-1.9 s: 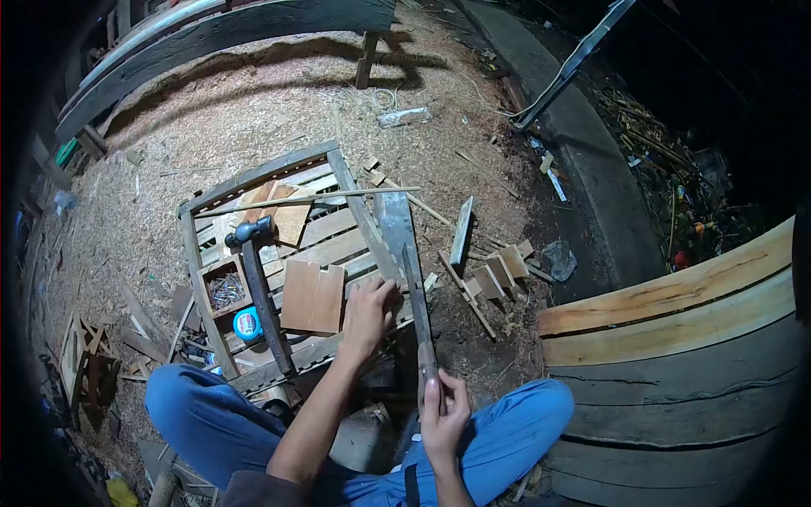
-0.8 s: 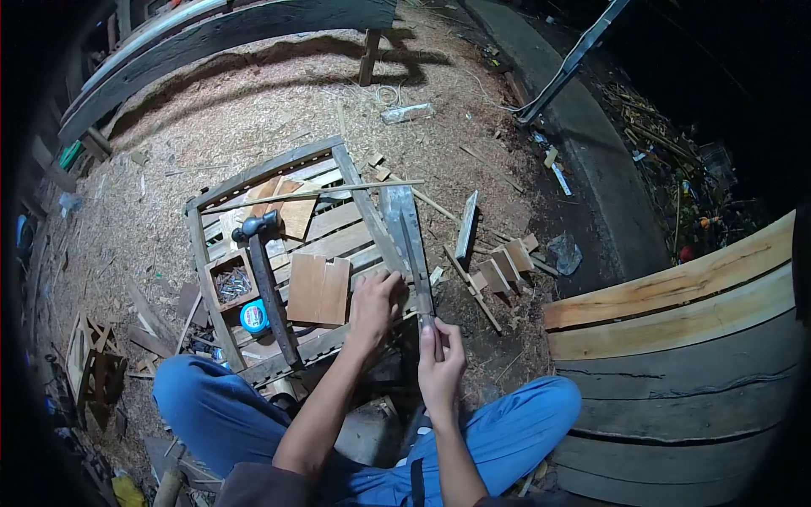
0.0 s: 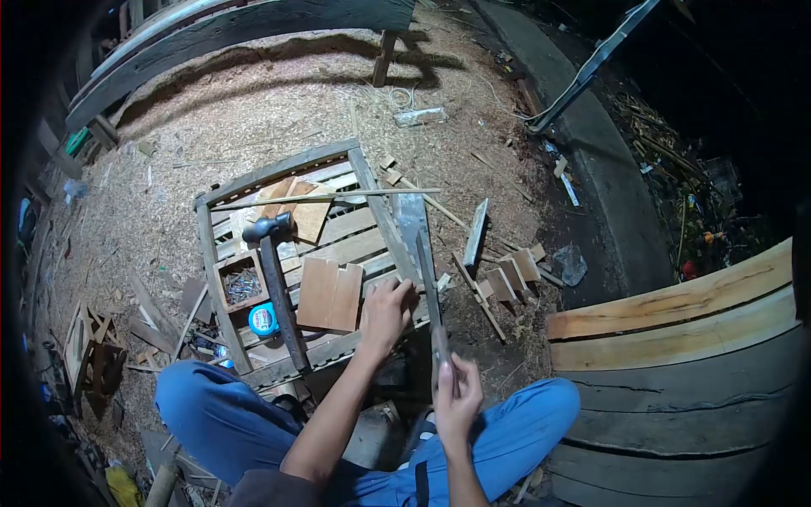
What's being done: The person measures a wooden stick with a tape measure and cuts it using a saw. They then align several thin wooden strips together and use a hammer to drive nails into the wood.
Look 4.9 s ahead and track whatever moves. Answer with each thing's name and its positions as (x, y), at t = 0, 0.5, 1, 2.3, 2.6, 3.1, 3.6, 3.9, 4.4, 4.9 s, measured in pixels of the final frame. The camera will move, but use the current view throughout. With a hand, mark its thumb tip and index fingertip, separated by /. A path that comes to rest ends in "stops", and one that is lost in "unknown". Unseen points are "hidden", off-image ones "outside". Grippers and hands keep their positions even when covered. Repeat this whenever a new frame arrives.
hand saw with wooden handle: (436, 314) (442, 337) (446, 348) (456, 328) (446, 332) (439, 298) (444, 329) (448, 318) (428, 281) (441, 310)
right hand: (444, 367)/(447, 359) (455, 388)/(457, 381) (454, 397)/(455, 391) (477, 361)/(477, 358) (462, 376)/(461, 373) (453, 346)/(455, 340) (459, 383)/(459, 374) (471, 357)/(471, 353) (432, 304)/(440, 304) (453, 358)/(458, 348)

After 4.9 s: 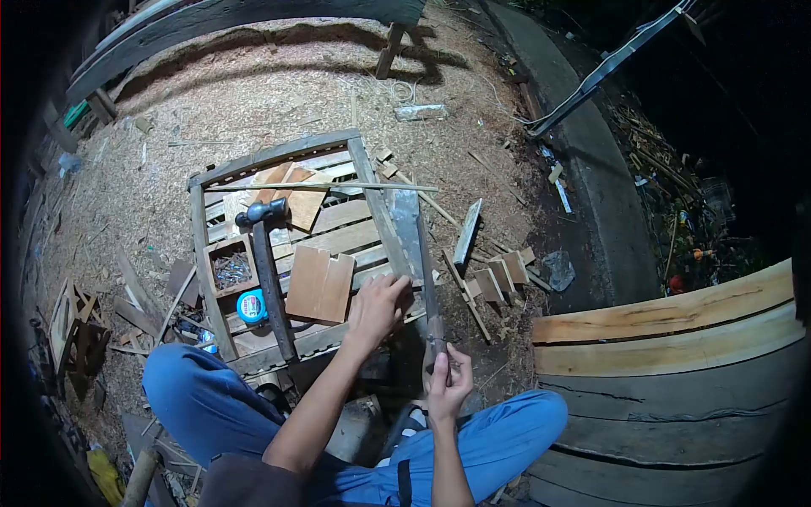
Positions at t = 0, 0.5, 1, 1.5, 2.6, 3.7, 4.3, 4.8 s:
hand saw with wooden handle: (432, 307) (434, 324) (435, 311) (427, 280) (425, 286) (441, 327) (433, 305) (438, 336)
right hand: (442, 356)/(446, 346) (449, 371)/(448, 365) (450, 341)/(453, 341) (439, 320)/(439, 319) (429, 326)/(432, 325) (456, 363)/(456, 364) (445, 350)/(443, 346) (453, 384)/(454, 376)

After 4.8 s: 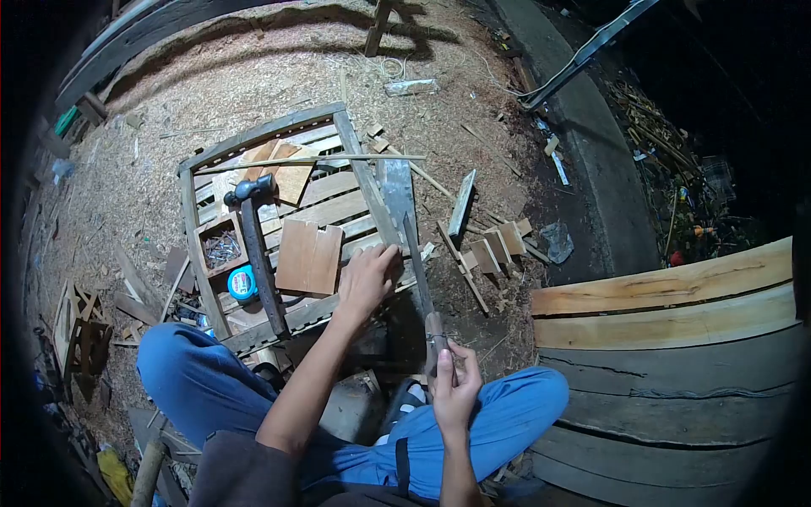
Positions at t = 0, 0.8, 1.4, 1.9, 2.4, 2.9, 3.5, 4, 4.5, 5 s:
hand saw with wooden handle: (428, 304) (420, 300) (436, 284) (430, 301) (426, 273) (414, 271) (331, 232) stops
short thin wooden strip: (397, 252) (398, 253) (397, 255) (397, 256) (399, 258) (375, 231) (266, 233) (341, 307) (342, 286) (351, 294)
left hand: (386, 275)/(394, 252) (387, 276)/(395, 253) (387, 284)/(399, 253) (389, 281)/(397, 255) (391, 287)/(402, 257) (362, 238)/(358, 232) (253, 258)/(248, 235) (331, 313)/(340, 262) (327, 294)/(335, 266) (330, 311)/(335, 278)
right hand: (444, 354)/(445, 345) (433, 351)/(435, 341) (453, 309)/(452, 312) (450, 344)/(451, 336) (441, 302)/(439, 302) (427, 332)/(431, 318) (334, 299)/(340, 278) (368, 306)/(366, 276) (370, 294)/(364, 274) (364, 302)/(363, 273)

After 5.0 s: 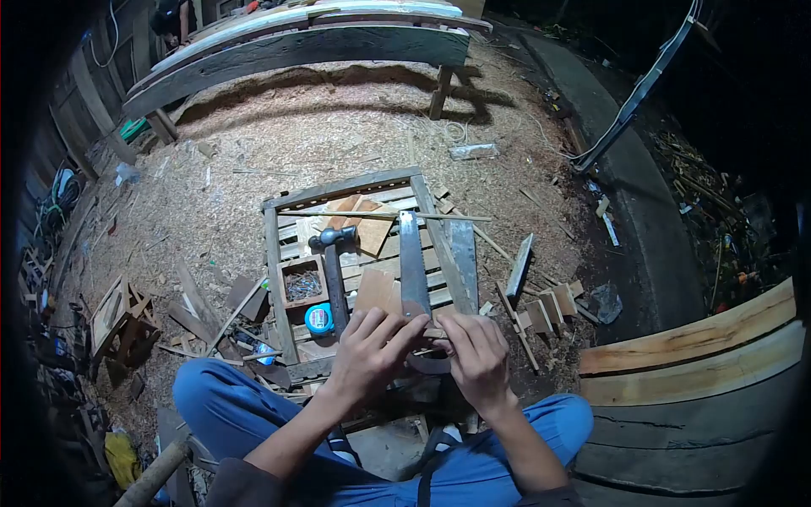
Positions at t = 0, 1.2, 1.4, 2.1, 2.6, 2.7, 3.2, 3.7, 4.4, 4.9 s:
hand saw with wooden handle: (414, 286) (414, 286) (414, 286) (412, 286) (461, 317) (483, 329) (485, 325) (483, 317) (480, 325) (482, 324)
short thin wooden strip: (432, 332) (427, 329) (425, 328) (387, 292) (426, 286) (443, 301) (465, 310) (463, 309) (462, 315) (463, 318)
left hand: (411, 345)/(421, 317) (407, 347)/(415, 326) (405, 345)/(412, 324) (380, 300)/(376, 291) (420, 298)/(420, 289) (435, 308)/(438, 297) (459, 320)/(472, 304) (454, 319)/(473, 303) (454, 326)/(470, 309) (454, 338)/(470, 312)
right hand: (441, 341)/(445, 315) (440, 332)/(436, 325) (443, 335)/(433, 323) (399, 361)/(414, 326) (470, 368)/(475, 357) (482, 379)/(487, 369) (480, 368)/(488, 360) (478, 359)/(488, 351) (472, 369)/(480, 360) (476, 367)/(488, 358)

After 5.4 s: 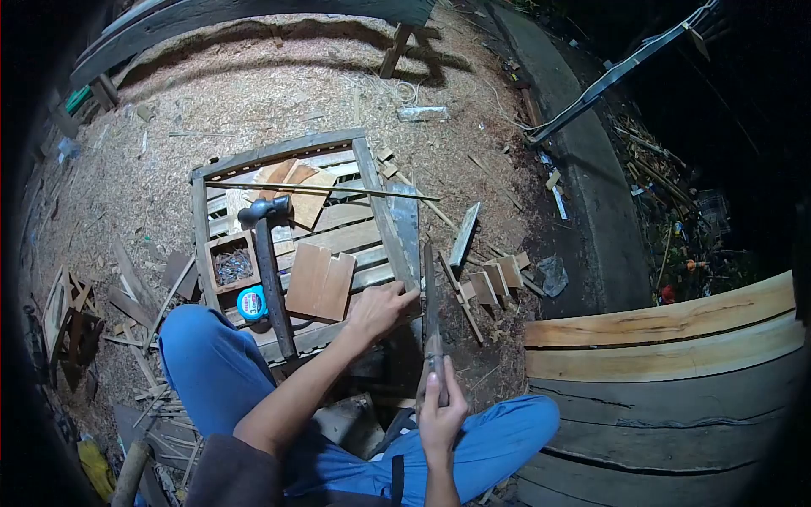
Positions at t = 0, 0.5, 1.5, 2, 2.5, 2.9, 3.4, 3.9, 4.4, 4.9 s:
right hand: (434, 376)/(447, 359) (441, 381)/(453, 363) (444, 387)/(453, 368) (444, 383)/(454, 364) (441, 386)/(447, 368) (446, 369)/(455, 350) (446, 375)/(452, 359) (440, 357)/(447, 340) (443, 376)/(451, 359) (444, 364)/(451, 347)

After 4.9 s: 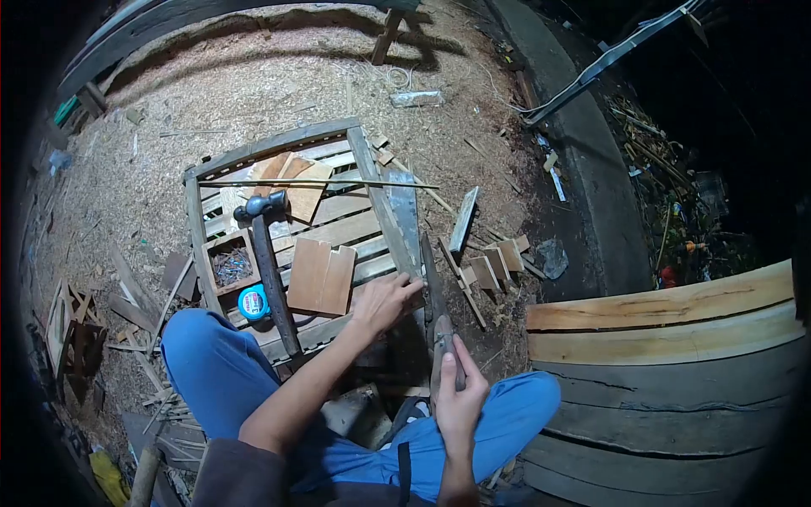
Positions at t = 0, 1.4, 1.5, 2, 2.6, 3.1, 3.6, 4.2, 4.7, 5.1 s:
hand saw with wooden handle: (441, 312) (436, 314) (436, 322) (437, 327) (430, 302) (427, 300) (430, 297) (429, 295) (434, 305) (450, 326)
left hand: (407, 302)/(420, 286) (401, 308)/(413, 285) (401, 306)/(414, 285) (405, 300)/(415, 283) (403, 293)/(414, 268) (402, 293)/(412, 269) (403, 301)/(413, 275) (398, 304)/(412, 276) stops
right hand: (450, 355)/(457, 338) (439, 361)/(446, 345) (438, 368)/(447, 351) (441, 374)/(449, 357) (438, 348)/(446, 331) (431, 352)/(441, 334) (429, 344)/(438, 328) (430, 340)/(441, 323) (439, 348)/(447, 329) (452, 375)/(460, 356)

